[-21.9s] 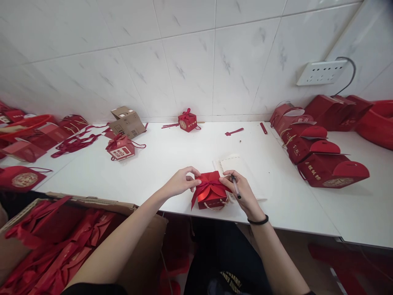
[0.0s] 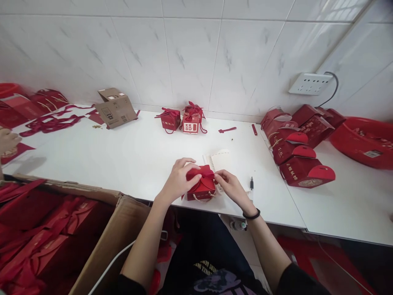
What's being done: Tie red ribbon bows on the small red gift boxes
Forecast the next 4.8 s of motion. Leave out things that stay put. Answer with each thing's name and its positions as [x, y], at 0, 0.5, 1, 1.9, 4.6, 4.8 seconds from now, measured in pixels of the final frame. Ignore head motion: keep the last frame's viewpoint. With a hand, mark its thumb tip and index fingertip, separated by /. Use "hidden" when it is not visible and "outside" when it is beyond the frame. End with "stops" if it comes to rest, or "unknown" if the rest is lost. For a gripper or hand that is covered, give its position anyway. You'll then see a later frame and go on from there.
small red gift box with ribbon bow: [201, 183] [201, 184] [203, 185] [200, 184] hidden outside
left hand: [197, 175]/[198, 173] [200, 177]/[199, 179] [200, 177]/[199, 179] [191, 174]/[188, 183] unknown
right hand: [215, 174]/[213, 177] [211, 185]/[219, 194] [216, 189]/[223, 198] [208, 170]/[212, 178] unknown

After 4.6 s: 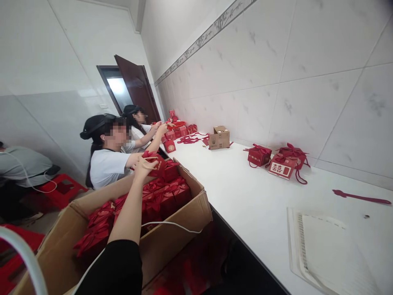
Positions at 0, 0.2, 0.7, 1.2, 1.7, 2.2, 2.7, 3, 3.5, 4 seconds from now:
clear pen with black grip: hidden hidden hidden outside [351, 245] [323, 251] outside outside outside [392, 247]

